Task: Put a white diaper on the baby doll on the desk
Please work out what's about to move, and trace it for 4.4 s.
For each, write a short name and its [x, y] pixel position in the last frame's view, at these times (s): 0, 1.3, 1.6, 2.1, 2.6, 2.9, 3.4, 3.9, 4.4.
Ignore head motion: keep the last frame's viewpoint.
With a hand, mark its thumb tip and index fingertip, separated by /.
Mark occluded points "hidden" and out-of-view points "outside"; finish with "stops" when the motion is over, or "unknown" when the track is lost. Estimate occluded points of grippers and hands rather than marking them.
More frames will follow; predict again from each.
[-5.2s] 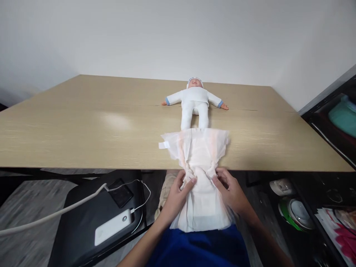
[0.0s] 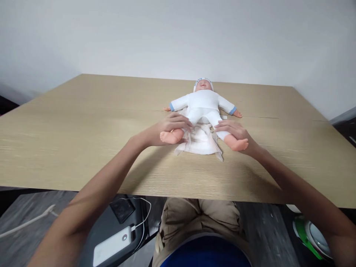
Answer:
baby doll in white outfit: [204, 110] [200, 118] stops
white diaper with orange print: [199, 138] [200, 134] [202, 122] [203, 109] [200, 120] [202, 120] [200, 125] stops
left hand: [188, 141]/[193, 134] [186, 139]/[189, 138] [189, 111]/[187, 117] [193, 91]/[190, 100] [190, 103]/[185, 111] [193, 100]/[194, 100] [217, 119]/[214, 112] stops
right hand: [225, 135]/[214, 131] [219, 143]/[211, 140] [217, 116]/[213, 118] unknown

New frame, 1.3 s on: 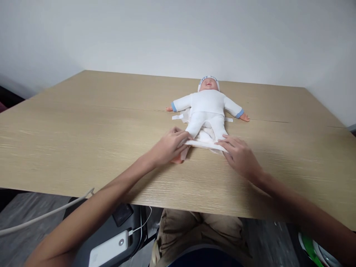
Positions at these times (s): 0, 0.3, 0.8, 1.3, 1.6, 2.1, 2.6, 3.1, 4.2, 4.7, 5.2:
white diaper with orange print: [204, 139] [207, 126] [207, 111] [205, 123] [206, 123] [204, 128] [204, 126] [204, 127] [203, 125] [204, 128] [201, 126]
left hand: [188, 144]/[191, 142] [192, 113]/[190, 120] [198, 91]/[194, 100] [194, 104]/[188, 113] [197, 101]/[198, 101] [222, 122]/[219, 114] [221, 123]/[220, 114] [220, 123]/[219, 114] [180, 116]/[179, 112] [180, 127]/[172, 131] [184, 109]/[176, 118]
right hand: [224, 149]/[215, 146] [223, 120]/[219, 121] unknown

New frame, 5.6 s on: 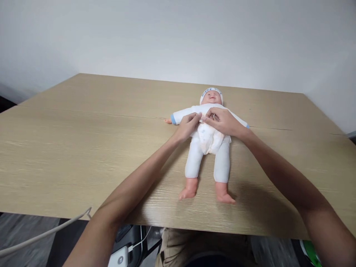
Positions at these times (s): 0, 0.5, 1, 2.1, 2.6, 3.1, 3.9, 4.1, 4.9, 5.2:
left hand: [203, 112]/[195, 125] [199, 119]/[196, 118] [196, 119]/[190, 117] [205, 151]/[201, 153] [203, 151]/[194, 145] [207, 151]/[203, 147] [209, 154]/[206, 150] [208, 158]/[205, 149] [203, 153]/[204, 148] [203, 146]/[204, 143]
right hand: [201, 118]/[208, 123] [203, 116]/[210, 123] [213, 120]/[210, 116] [214, 159]/[214, 154] [218, 151]/[227, 147] [215, 154]/[219, 157] [214, 153]/[213, 153] [213, 154]/[213, 152] [215, 155]/[218, 154] [216, 153]/[221, 153]

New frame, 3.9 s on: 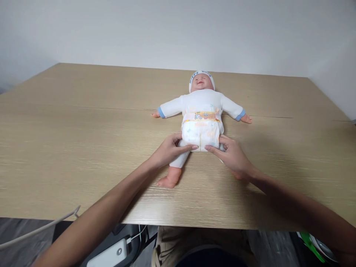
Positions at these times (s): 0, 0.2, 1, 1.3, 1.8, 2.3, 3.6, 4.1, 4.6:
baby doll in white outfit: [202, 116] [202, 116] [202, 116] [202, 116] [202, 116] [202, 116] [203, 118] [205, 121] outside
white diaper with orange print: [201, 131] [201, 132] [202, 131] [202, 131] [202, 130] [203, 130] [203, 130] [209, 132] outside
left hand: [200, 148]/[197, 144] [199, 152]/[197, 142] [193, 147]/[195, 141] [192, 139]/[195, 136] [190, 138]/[185, 141] [186, 113]/[183, 109] [174, 104]/[169, 107] unknown
right hand: [206, 146]/[206, 146] [205, 147]/[206, 145] [208, 149]/[211, 147] [208, 147]/[214, 146] [214, 147]/[217, 144] [227, 119]/[225, 111] [227, 109]/[231, 114] [222, 109]/[219, 112] [288, 225]/[267, 207]

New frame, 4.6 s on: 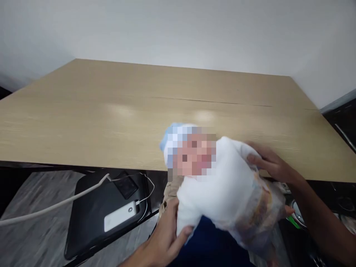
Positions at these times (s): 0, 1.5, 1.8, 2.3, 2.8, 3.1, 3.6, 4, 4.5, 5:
baby doll in white outfit: [228, 189] [215, 220] [215, 221] [216, 220] [216, 220] [216, 220] [216, 219] [216, 220] [216, 221] [219, 221]
white diaper with orange print: [259, 215] [231, 232] [231, 232] [231, 232] [231, 232] [231, 232] [231, 232] [231, 232] [231, 232] [237, 236]
left hand: [187, 228]/[185, 191] [120, 185]/[117, 181] [126, 190]/[121, 185] [133, 184]/[124, 182] [133, 183]/[126, 181] [134, 183]/[126, 181] [134, 184]/[125, 182] [134, 183]/[125, 182] [139, 200]/[136, 194] [231, 240]/[235, 222]
right hand: [244, 156]/[237, 155] [224, 184]/[217, 186] [224, 184]/[217, 185] [224, 183]/[217, 185] [224, 183]/[218, 186] [224, 183]/[218, 185] [223, 183]/[218, 186] [223, 183]/[218, 186] [237, 192]/[231, 188] [228, 201]/[226, 203]

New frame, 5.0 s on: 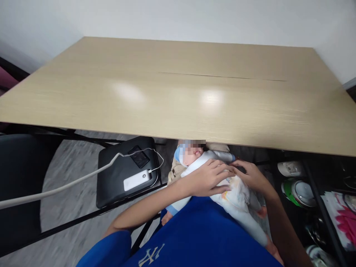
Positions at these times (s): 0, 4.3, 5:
baby doll in white outfit: [220, 184] [210, 187] [210, 189]
white diaper with orange print: [236, 193] [216, 146] [216, 146]
left hand: [231, 192]/[235, 180] [244, 216]/[248, 198] [185, 184]/[181, 179]
right hand: [230, 168]/[228, 170] [242, 150]/[239, 151] [213, 160]/[208, 154]

